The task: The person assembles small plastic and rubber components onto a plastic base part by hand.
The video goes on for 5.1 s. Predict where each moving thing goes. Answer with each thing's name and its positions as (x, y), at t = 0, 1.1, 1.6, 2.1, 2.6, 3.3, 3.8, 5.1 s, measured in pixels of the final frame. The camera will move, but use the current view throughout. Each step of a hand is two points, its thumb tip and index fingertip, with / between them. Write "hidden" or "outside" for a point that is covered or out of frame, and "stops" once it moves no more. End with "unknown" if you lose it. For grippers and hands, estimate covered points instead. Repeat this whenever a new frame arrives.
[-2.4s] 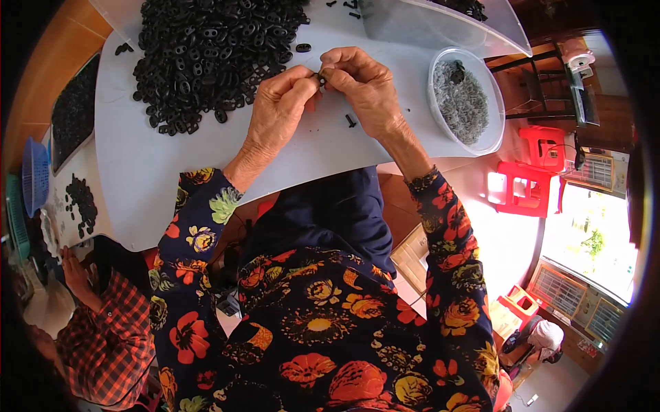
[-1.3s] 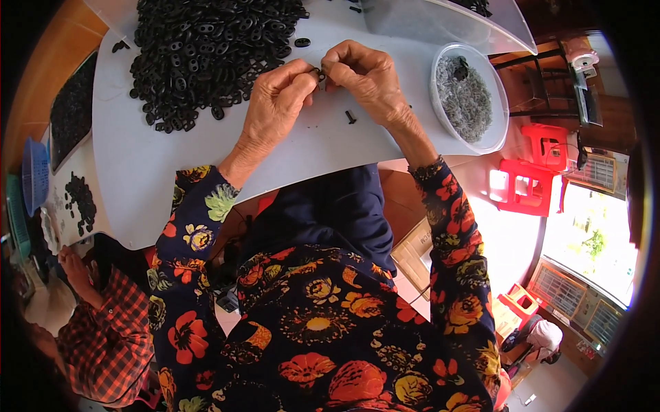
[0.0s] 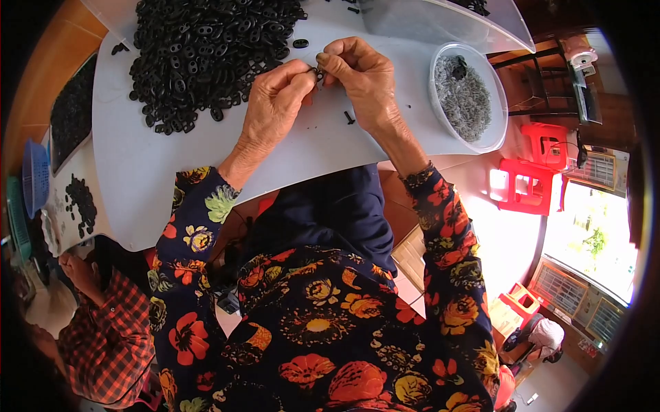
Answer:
left hand: (310, 76)/(308, 88) (309, 74)/(314, 82) (307, 74)/(312, 83) (303, 71)/(313, 79) (306, 71)/(314, 77) (297, 46)/(296, 42) (283, 53)/(292, 40) (311, 54)/(313, 58)
right hand: (319, 58)/(323, 57) (325, 58)/(320, 65) (322, 59)/(321, 69) (325, 50)/(320, 61) (318, 62)/(321, 72) (332, 78)/(329, 74) (333, 79)/(332, 77) (328, 70)/(325, 51)

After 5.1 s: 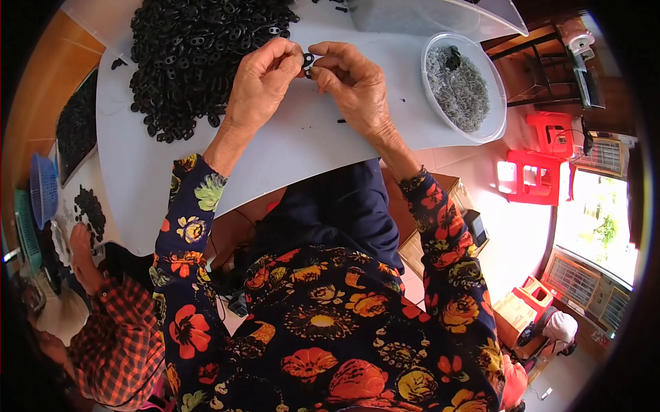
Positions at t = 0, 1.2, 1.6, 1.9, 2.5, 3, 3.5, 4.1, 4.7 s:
black oval plastic base: (307, 59) (313, 64) (312, 72) (312, 73) (319, 80) (315, 73) hidden hidden hidden
left hand: (300, 57)/(302, 60) (305, 57)/(305, 71) (305, 64)/(297, 78) (303, 65)/(297, 77) (306, 71)/(300, 83) (305, 65)/(301, 83) (300, 77)/(295, 102) (333, 113)/(319, 113) (332, 113)/(321, 112)
right hand: (318, 70)/(314, 53) (309, 78)/(312, 56) (306, 87)/(313, 65) (307, 87)/(314, 67) (311, 88)/(320, 72) (309, 83)/(317, 71) outside (300, 40)/(294, 36) (285, 57)/(281, 47)

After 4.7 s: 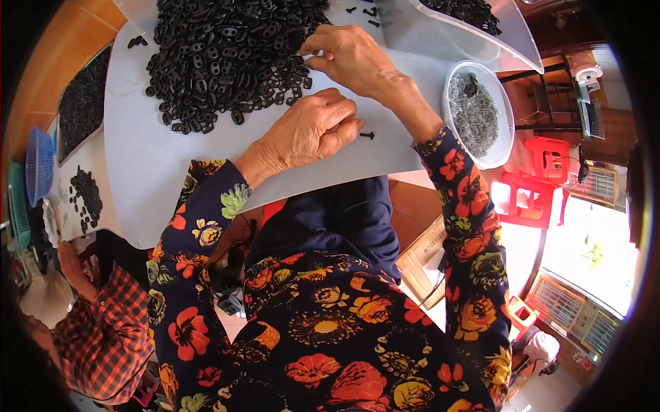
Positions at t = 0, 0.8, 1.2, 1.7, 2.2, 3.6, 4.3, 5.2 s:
small black plastic ring insert: hidden (328, 59) (333, 78) (337, 81) (339, 80) (335, 83) (340, 89) (342, 89)
left hand: (355, 125)/(344, 122) (326, 76)/(336, 92) (323, 71)/(342, 87) (326, 75)/(343, 83) (334, 83)/(347, 89) (327, 83)/(336, 92) (331, 90)/(336, 97) (337, 91)/(337, 97)
right hand: (312, 62)/(309, 51) (335, 56)/(332, 55) (341, 73)/(337, 73) (349, 79)/(344, 76) (349, 84)/(346, 75) (360, 73)/(360, 69) (351, 78)/(344, 68) (347, 80)/(342, 78)

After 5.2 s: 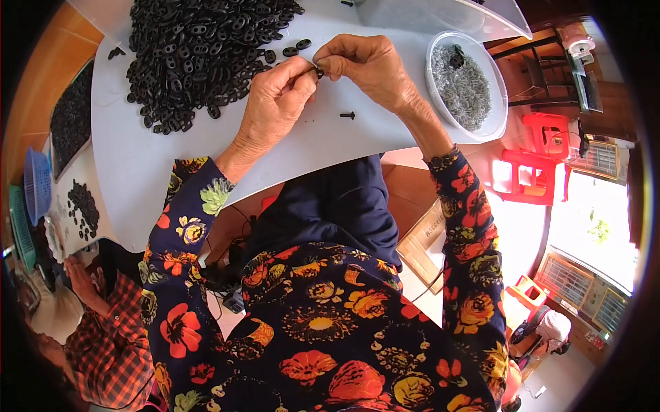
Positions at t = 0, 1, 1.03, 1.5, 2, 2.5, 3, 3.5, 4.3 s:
left hand: (314, 75)/(314, 81) (314, 80)/(306, 89) (315, 79)/(307, 89) (312, 80)/(309, 87) (312, 77)/(315, 86) (312, 76)/(314, 83) (310, 74)/(312, 81) (297, 45)/(307, 33) (308, 41)/(299, 33)

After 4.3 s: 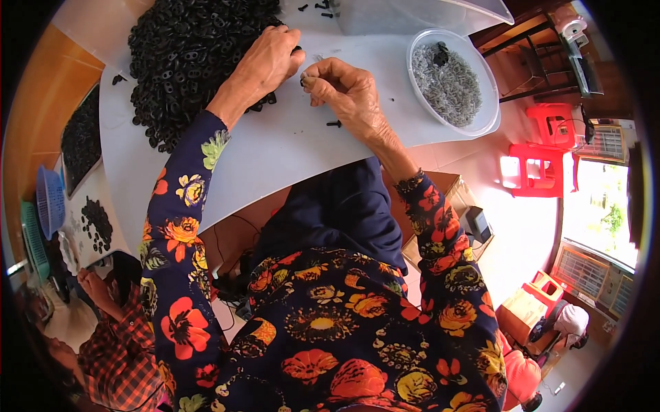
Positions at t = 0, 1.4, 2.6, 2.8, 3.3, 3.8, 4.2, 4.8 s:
small black plastic ring insert: (304, 81) (314, 70) (311, 76) (311, 78) (310, 75) (310, 79) hidden hidden
black oval plastic base: hidden (313, 61) (311, 70) (311, 72) (311, 67) (310, 73) (309, 77) (310, 81)
left hand: (296, 56)/(286, 50) (305, 48)/(306, 58) (303, 63)/(303, 76) (305, 64)/(302, 76) (304, 64)/(303, 74) (303, 65)/(300, 75) (301, 71)/(295, 81) (299, 74)/(299, 79)
right hand: (308, 80)/(305, 80) (322, 68)/(325, 56) (306, 85)/(311, 65) (306, 85)/(309, 66) (314, 79)/(312, 58) (305, 87)/(308, 64) (305, 93)/(310, 72) (305, 95)/(312, 76)

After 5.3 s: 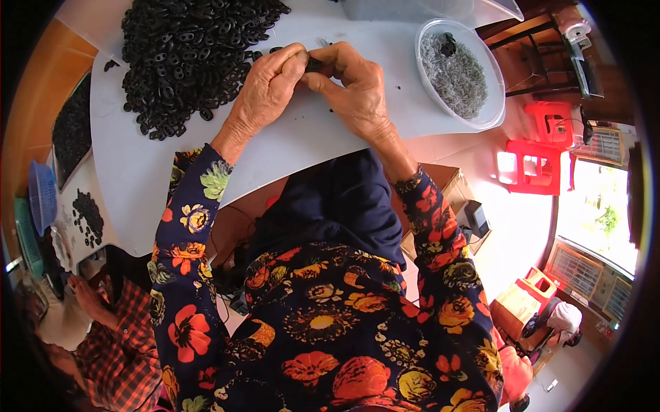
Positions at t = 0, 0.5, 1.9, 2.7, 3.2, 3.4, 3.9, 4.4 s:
black oval plastic base: (313, 64) (333, 15) hidden hidden hidden hidden hidden hidden
tiny metal spring: hidden hidden hidden hidden hidden (301, 59) (300, 74) (303, 71)
left hand: (305, 55)/(299, 66) (304, 64)/(305, 87) (329, 92)/(313, 113) (343, 123)/(333, 125) (297, 121)/(294, 118) (257, 70)/(257, 62) (268, 85)/(270, 77) (263, 74)/(263, 72)
right hand: (307, 77)/(315, 61) (337, 25)/(346, 17) (330, 31)/(332, 28) (314, 48)/(314, 41) (310, 71)/(304, 64) (308, 64)/(304, 59) (308, 78)/(303, 70) (312, 75)/(306, 70)

